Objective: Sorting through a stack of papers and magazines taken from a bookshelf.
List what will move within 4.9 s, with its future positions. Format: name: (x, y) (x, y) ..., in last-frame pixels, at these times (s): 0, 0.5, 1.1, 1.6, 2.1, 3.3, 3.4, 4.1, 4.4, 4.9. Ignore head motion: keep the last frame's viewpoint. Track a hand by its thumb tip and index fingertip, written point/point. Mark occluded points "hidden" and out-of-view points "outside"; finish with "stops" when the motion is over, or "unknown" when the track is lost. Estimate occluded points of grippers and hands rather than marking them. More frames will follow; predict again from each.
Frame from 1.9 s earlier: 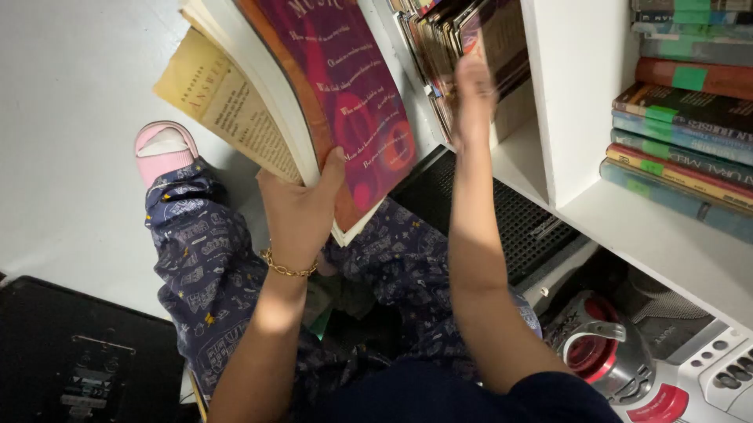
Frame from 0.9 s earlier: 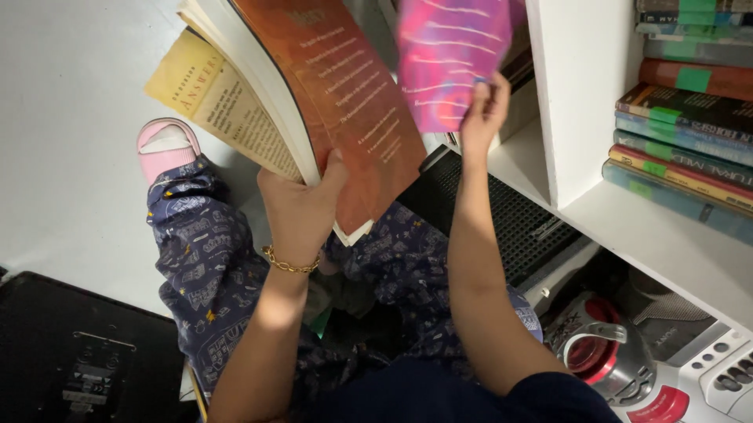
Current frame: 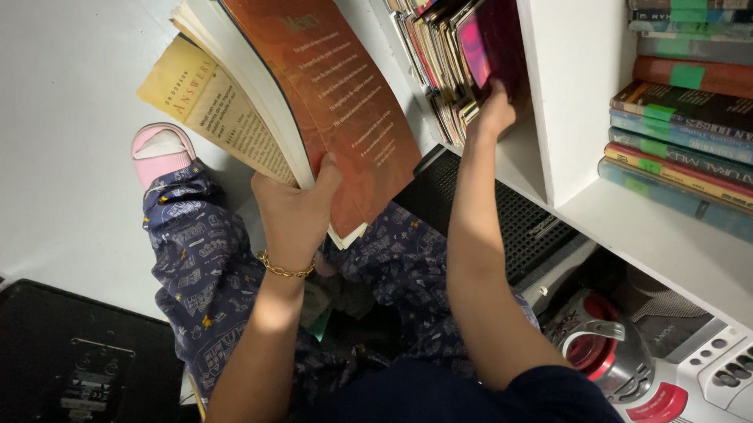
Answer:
stack of magazines and papers: (285, 109) (285, 112) (287, 110) (280, 98) (290, 112) (297, 112) (296, 111) (296, 89) (295, 83) (281, 84)
orange Mercy magazine: (338, 103) (338, 109) (339, 102) (394, 46) (474, 45) (489, 42) (488, 41) (496, 37) stops
orange Mercy magazine: hidden hidden hidden (323, 96) (369, 117) (359, 111) (357, 109) (361, 80) (348, 65) (413, 52)
left hand: (332, 157)/(320, 170) (332, 160)/(318, 173) (334, 159)/(327, 161) (326, 149)/(320, 147) (332, 157)/(324, 150) (335, 158)/(328, 152) (335, 158)/(327, 157) (340, 149)/(327, 159) (348, 151)/(323, 174) (337, 144)/(326, 156)
right hand: (494, 80)/(492, 87) (481, 74)/(521, 72) (471, 74)/(472, 72) (421, 86)/(431, 73) (487, 93)/(483, 92) (496, 86)/(499, 83) (494, 85)/(498, 84) (419, 101)/(412, 82) (424, 93)/(428, 68) (453, 80)/(451, 71)

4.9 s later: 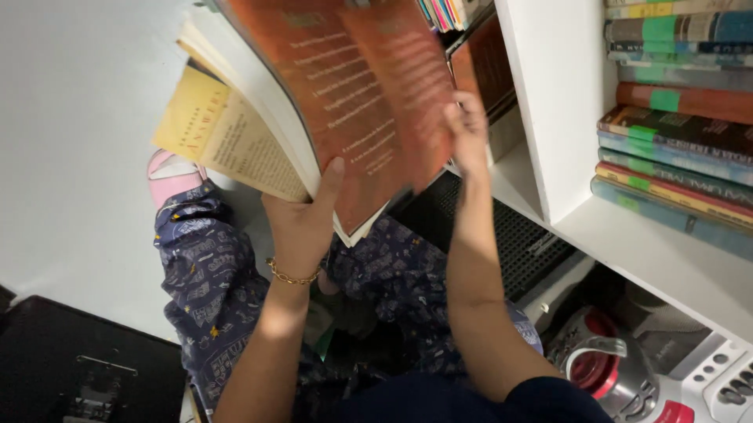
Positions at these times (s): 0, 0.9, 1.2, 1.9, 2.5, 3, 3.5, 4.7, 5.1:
stack of magazines and papers: (288, 112) (304, 121) (308, 117) (364, 135) (355, 118) outside hidden hidden hidden
orange Mercy magazine: (408, 82) (483, 73) (483, 69) (483, 73) (496, 41) (496, 41) hidden hidden hidden
orange Mercy magazine: (329, 100) (349, 112) (353, 110) (402, 135) (383, 113) outside hidden hidden hidden
left hand: (338, 164)/(328, 176) (341, 170)/(329, 183) (344, 169)/(333, 179) (358, 164)/(348, 167) (365, 163)/(352, 186) (348, 183)/(361, 139) unknown
right hand: (447, 106)/(446, 99) (509, 102)/(523, 96) (501, 100)/(509, 98) (480, 97)/(483, 96) (444, 111)/(394, 107) unknown

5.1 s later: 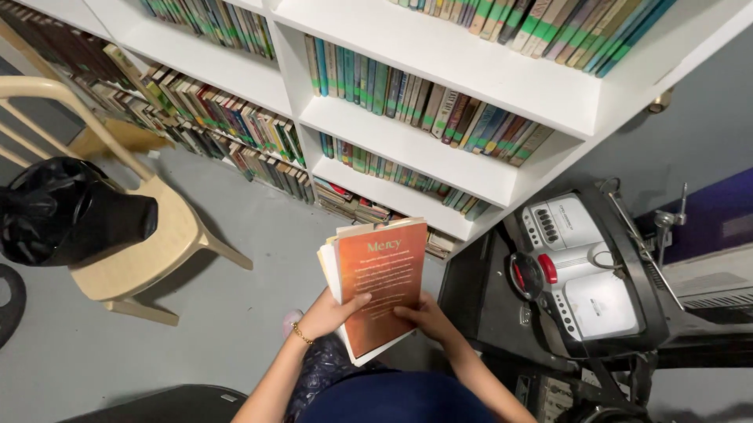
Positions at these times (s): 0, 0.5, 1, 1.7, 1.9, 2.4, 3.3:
stack of magazines and papers: (375, 288) (225, 202) (309, 7) outside outside stops
orange Mercy magazine: (382, 289) (230, 199) (313, 7) outside outside stops
beige water bottle: outside outside outside outside outside outside (166, 38)
left hand: (368, 296)/(371, 275) (236, 225)/(244, 216) (199, 165)/(214, 160) outside outside outside (168, 81)/(183, 22)
right hand: (396, 310)/(391, 296) (283, 237)/(279, 228) (323, 86)/(331, 78) (336, 76)/(324, 98) (292, 81)/(291, 97) outside (126, 12)/outside

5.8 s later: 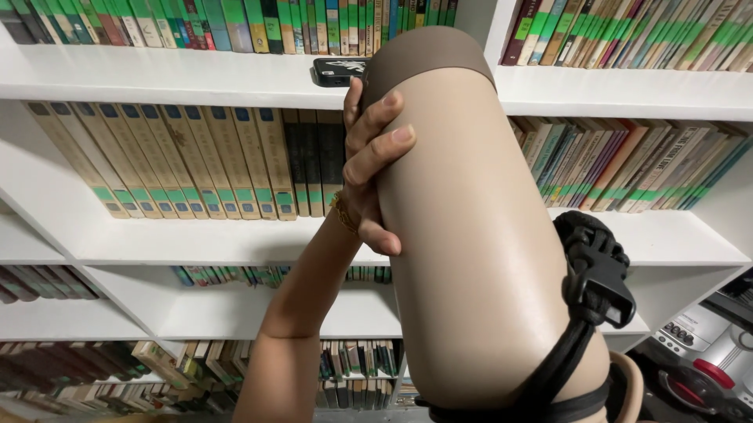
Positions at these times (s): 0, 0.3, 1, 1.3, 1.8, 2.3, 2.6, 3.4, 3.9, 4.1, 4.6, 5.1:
beige water bottle: (476, 241) (470, 236) (463, 237) (463, 241) (414, 299) (360, 235) (355, 217) (369, 225) (374, 223) (361, 209) (332, 204) (317, 201)
smartphone in black case: (344, 72) (344, 72) (344, 72) (344, 72) (344, 72) (344, 72) (344, 72) (344, 72) (344, 72) (361, 75) (443, 50) (477, 158)
left hand: (389, 250)/(411, 136) (378, 246)/(396, 139) (382, 244)/(402, 139) (388, 248)/(405, 145) (359, 303)/(353, 282) (354, 274)/(315, 221) (342, 258)/(320, 207) (344, 253)/(326, 200) (347, 257)/(330, 200) (345, 254)/(322, 196) (337, 248)/(313, 203) (333, 250)/(300, 206)

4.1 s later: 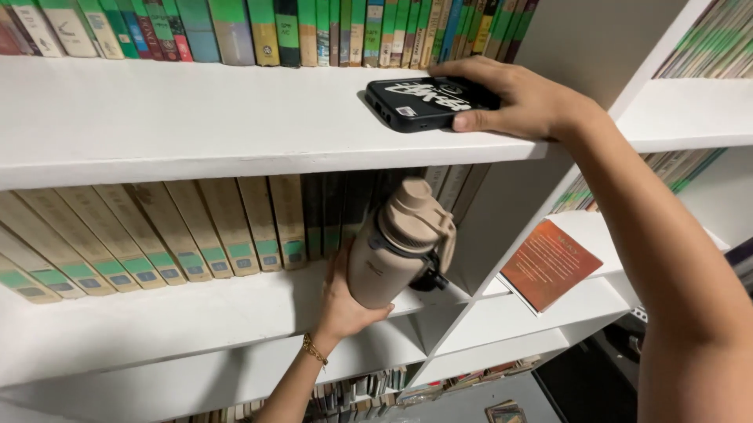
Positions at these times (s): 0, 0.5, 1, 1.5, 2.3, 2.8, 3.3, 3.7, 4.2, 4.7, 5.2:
stack of magazines and papers: (546, 268) (546, 268) (546, 268) (546, 268) (546, 268) (546, 268) (558, 261) (698, 339) outside (697, 352) outside
orange Mercy magazine: (549, 264) (549, 264) (549, 264) (549, 264) (549, 264) (549, 264) (561, 261) (710, 340) outside (707, 352) outside
beige water bottle: (397, 247) (357, 243) (332, 238) (322, 232) (335, 229) (329, 252) (329, 252) hidden hidden hidden hidden
smartphone in black case: (441, 102) (671, 105) (570, 200) (552, 255) hidden hidden hidden hidden hidden hidden hidden
left hand: (391, 307)/(352, 239) (381, 302)/(338, 247) (367, 300)/(317, 250) (363, 297)/(307, 251) (371, 286)/(307, 250) (434, 359)/(435, 357) (518, 298)/(539, 284) (640, 382)/(654, 368) outside (665, 383)/(644, 366) outside
right hand: (454, 133)/(439, 73) (752, 101)/(620, 63) (641, 170)/(564, 186) (548, 218)/(526, 243) unknown

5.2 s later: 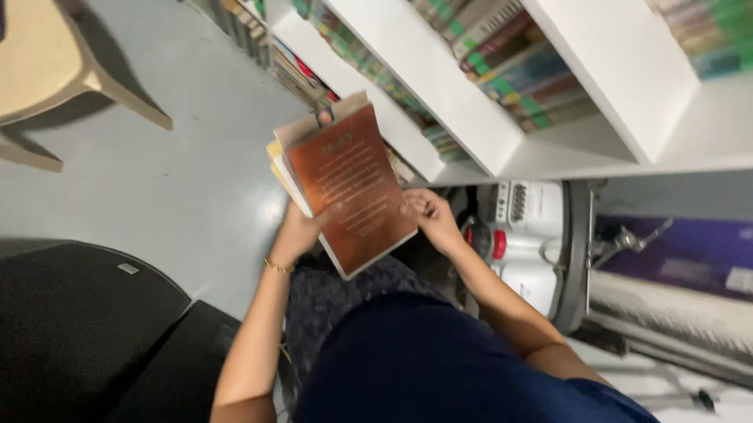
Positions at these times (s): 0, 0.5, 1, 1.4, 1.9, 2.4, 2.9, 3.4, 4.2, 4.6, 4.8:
stack of magazines and papers: (344, 188) (314, 194) (319, 189) (319, 192) (320, 190) (330, 187) (324, 185) (324, 186) (313, 185) stops
orange Mercy magazine: (351, 190) (321, 188) (330, 179) (345, 170) (353, 170) (392, 134) (385, 126) (386, 125) (360, 136) stops
gray-green floral magazine: hidden (295, 196) (311, 192) (325, 187) (328, 191) (337, 187) (333, 185) (332, 186) (323, 183) (329, 179) (327, 175)
left hand: (341, 209)/(337, 190) (315, 206)/(309, 193) (329, 203)/(324, 198) (333, 200)/(329, 194) (329, 205)/(325, 200) (337, 203)/(335, 200) (333, 201)/(331, 198) (333, 201)/(331, 199) (324, 202)/(322, 200) stops
right hand: (402, 211)/(401, 198) (359, 200)/(358, 195) (360, 187)/(359, 180) (371, 181)/(373, 182) (382, 179)/(382, 177) (410, 154)/(407, 154) (396, 140)/(394, 145) (393, 138)/(391, 142) (349, 190)/(349, 181) (358, 182)/(362, 178) (356, 176)/(360, 174)

